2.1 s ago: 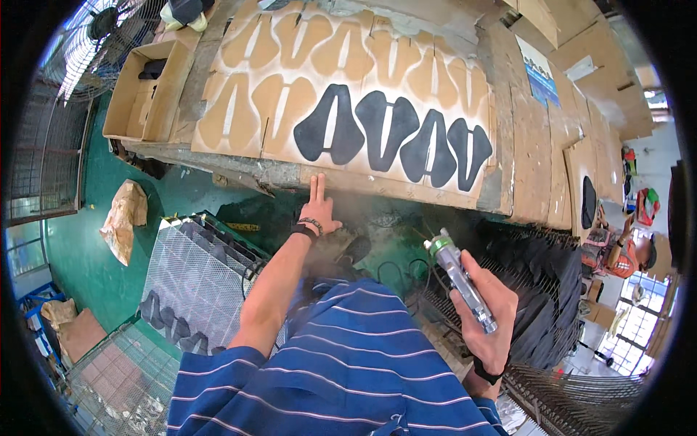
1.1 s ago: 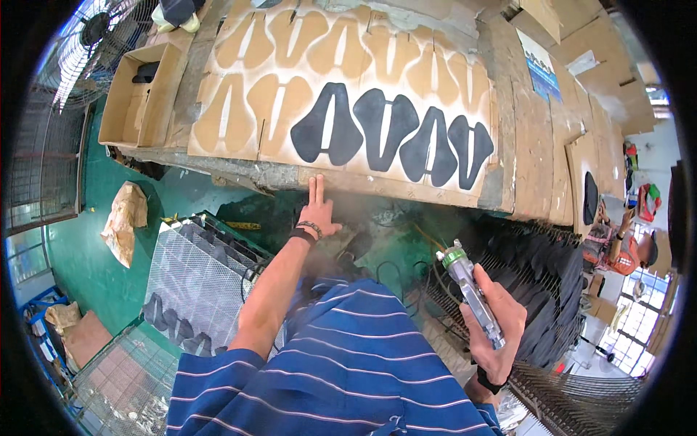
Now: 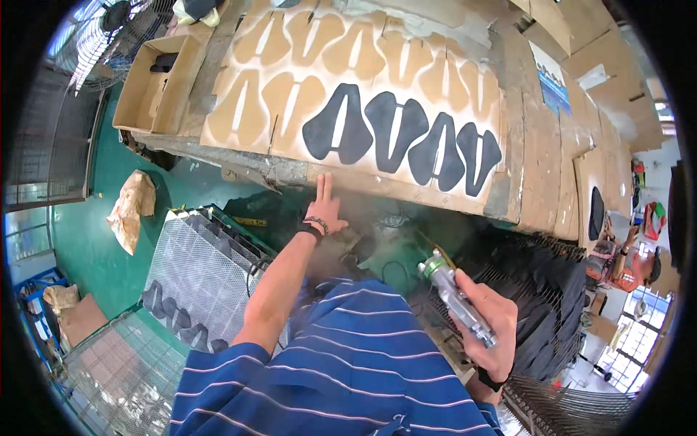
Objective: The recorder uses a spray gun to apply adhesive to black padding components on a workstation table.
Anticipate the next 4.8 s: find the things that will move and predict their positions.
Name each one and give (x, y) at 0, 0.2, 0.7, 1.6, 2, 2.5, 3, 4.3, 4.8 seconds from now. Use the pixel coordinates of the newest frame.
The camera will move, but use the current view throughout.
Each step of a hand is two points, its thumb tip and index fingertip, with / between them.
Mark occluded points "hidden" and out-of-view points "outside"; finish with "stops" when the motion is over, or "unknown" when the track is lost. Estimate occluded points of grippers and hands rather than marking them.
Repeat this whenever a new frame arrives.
silver spray gun with green collar: (455, 296) (477, 294) (481, 310) (475, 288) (396, 243) (356, 200) (356, 195) stops
black slotted saddle-shaped pad: hidden hidden hidden hidden hidden hidden (175, 95) (149, 92) (143, 99)
left hand: (345, 225)/(332, 210) (343, 223)/(332, 211) (328, 213)/(322, 205) (280, 275)/(281, 273) (240, 190)/(242, 188) (171, 125)/(171, 122) (180, 103)/(172, 104) (125, 93)/(131, 96) (117, 95)/(133, 84)
right hand: (459, 335)/(457, 274) (470, 313)/(481, 273) (481, 339)/(486, 294) (471, 308)/(476, 268) (390, 260)/(397, 224) (355, 203)/(358, 191) stops

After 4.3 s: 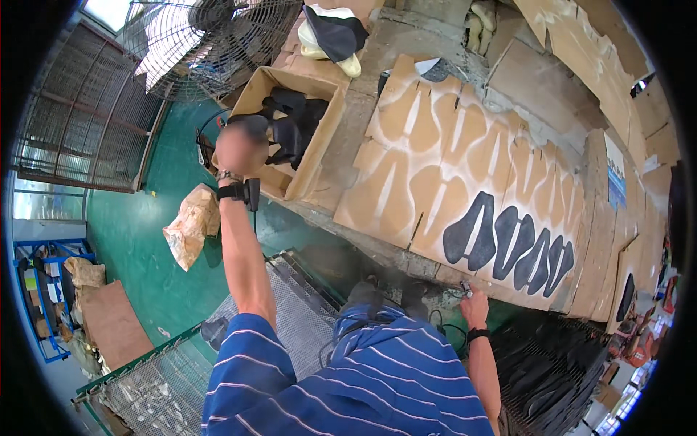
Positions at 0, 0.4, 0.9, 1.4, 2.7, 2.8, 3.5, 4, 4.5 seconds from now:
black slotted saddle-shaped pad: (272, 135) (287, 160) (400, 226) (397, 235) (428, 206) (428, 206) (440, 205) (429, 205) (429, 206)
left hand: (239, 125)/(246, 132) (247, 140)/(272, 133) (390, 223)/(396, 225) (415, 223)/(415, 216) (450, 197)/(454, 191) (450, 198)/(453, 190) (441, 192)/(439, 175) (420, 234)/(412, 240) (418, 239)/(409, 247)

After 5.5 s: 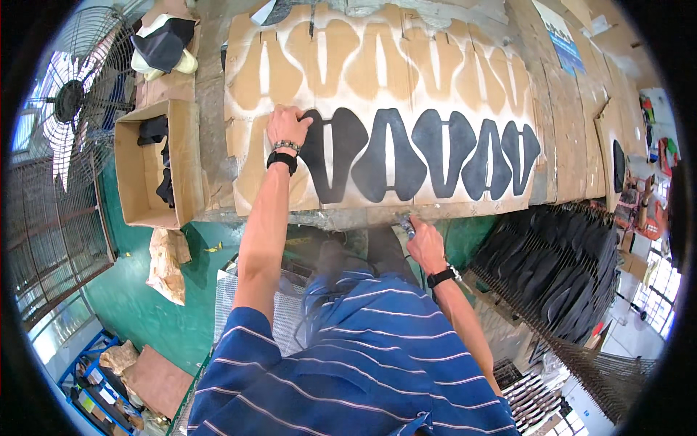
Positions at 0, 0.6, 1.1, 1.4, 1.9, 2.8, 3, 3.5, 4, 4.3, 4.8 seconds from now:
silver spray gun with green collar: (408, 228) (406, 230) (405, 231) (405, 230) (406, 231) (408, 226) (409, 227) (408, 223) (410, 223) (408, 225) (426, 247)
left hand: (309, 122)/(298, 118) (320, 116)/(316, 105) (342, 118)/(341, 113) (344, 116)/(342, 113) (343, 126)/(342, 110) (354, 232)/(342, 193) (350, 228)/(342, 194) (353, 215)/(351, 184) (357, 212)/(340, 177) (358, 221)/(344, 186) (360, 225)/(342, 190)
right hand: (414, 237)/(414, 222) (415, 238)/(413, 222) (413, 239)/(413, 223) (414, 239)/(412, 222) (413, 238)/(412, 223) (414, 235)/(411, 219) (415, 234)/(414, 220) (415, 230)/(414, 222) (416, 231)/(415, 221) (415, 231)/(414, 221) (427, 259)/(428, 233)

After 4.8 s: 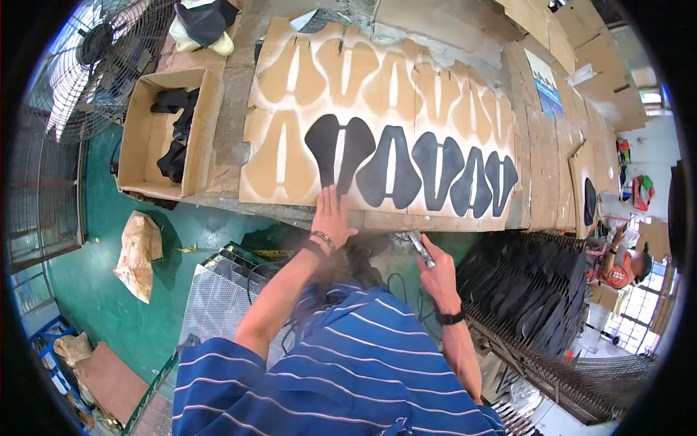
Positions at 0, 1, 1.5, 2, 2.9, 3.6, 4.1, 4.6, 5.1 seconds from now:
silver spray gun with green collar: (420, 249) (444, 315) (455, 316) (464, 319) (455, 322) (449, 314) (451, 320) (462, 306) (467, 307)
left hand: (355, 230)/(343, 194) (356, 231)/(342, 195) (355, 232)/(343, 195) (356, 221)/(344, 191) (349, 128)/(350, 124) (351, 126)/(353, 118) (345, 216)/(350, 197) (352, 226)/(347, 205) (351, 227)/(348, 216)
right hand: (421, 260)/(423, 236) (445, 347)/(450, 285) (454, 333)/(465, 288) (463, 334)/(473, 297) (453, 343)/(464, 302) (452, 342)/(458, 292) (457, 353)/(459, 295) (464, 338)/(466, 283) (462, 326)/(471, 287)

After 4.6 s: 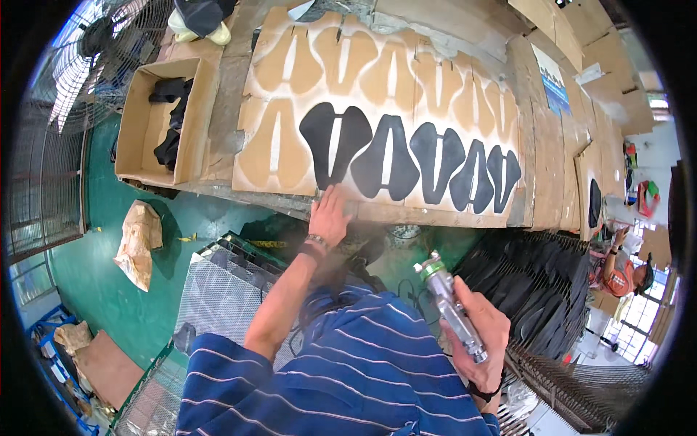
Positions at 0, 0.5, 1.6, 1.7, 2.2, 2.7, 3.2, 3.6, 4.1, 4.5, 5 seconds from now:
silver spray gun with green collar: (451, 305) (456, 307) (464, 282) (468, 280) (472, 278) (467, 292) (450, 313) (457, 291) (446, 305) (467, 295) (467, 307)
left hand: (347, 217)/(342, 196) (345, 219)/(343, 207) (340, 221)/(341, 208) (340, 222)/(341, 209) (340, 223)/(338, 211) (339, 228)/(337, 213) (334, 244)/(335, 236) (335, 228)/(331, 217) (336, 222)/(329, 217) stops
right hand: (452, 340)/(456, 280) (451, 327)/(461, 285) (457, 301)/(465, 260) (459, 298)/(468, 256) (464, 295)/(477, 252) (460, 307)/(473, 265) (457, 336)/(458, 285) (450, 308)/(457, 267) (447, 319)/(451, 277) (460, 312)/(472, 271) (461, 323)/(476, 281)

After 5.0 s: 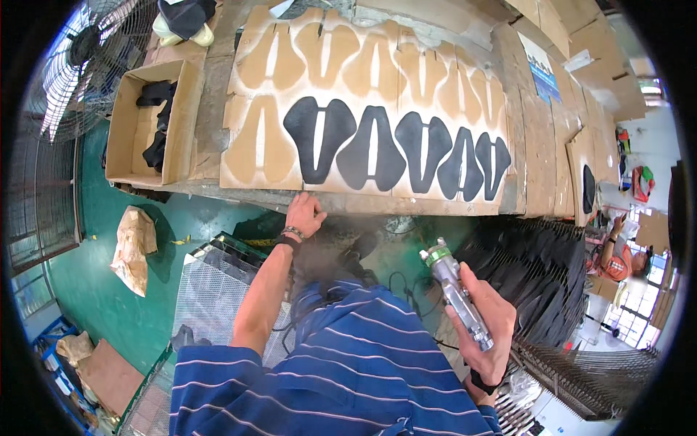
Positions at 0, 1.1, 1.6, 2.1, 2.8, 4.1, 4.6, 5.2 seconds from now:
silver spray gun with green collar: (456, 294) (444, 306) (441, 310) (448, 314) (443, 319) (453, 302) (463, 300) (464, 288)
left hand: (323, 216)/(316, 211) (288, 263)/(282, 263) (296, 270)/(293, 271) (294, 267)/(291, 269) (296, 258)/(294, 257) (288, 267)/(285, 267) (290, 256)/(289, 252) (290, 262)/(289, 259)
right hand: (451, 311)/(463, 266) (443, 325)/(451, 277) (440, 324)/(445, 283) (446, 333)/(451, 291) (446, 335)/(442, 295) (457, 328)/(457, 275) (457, 317)/(468, 274) (457, 303)/(471, 259)

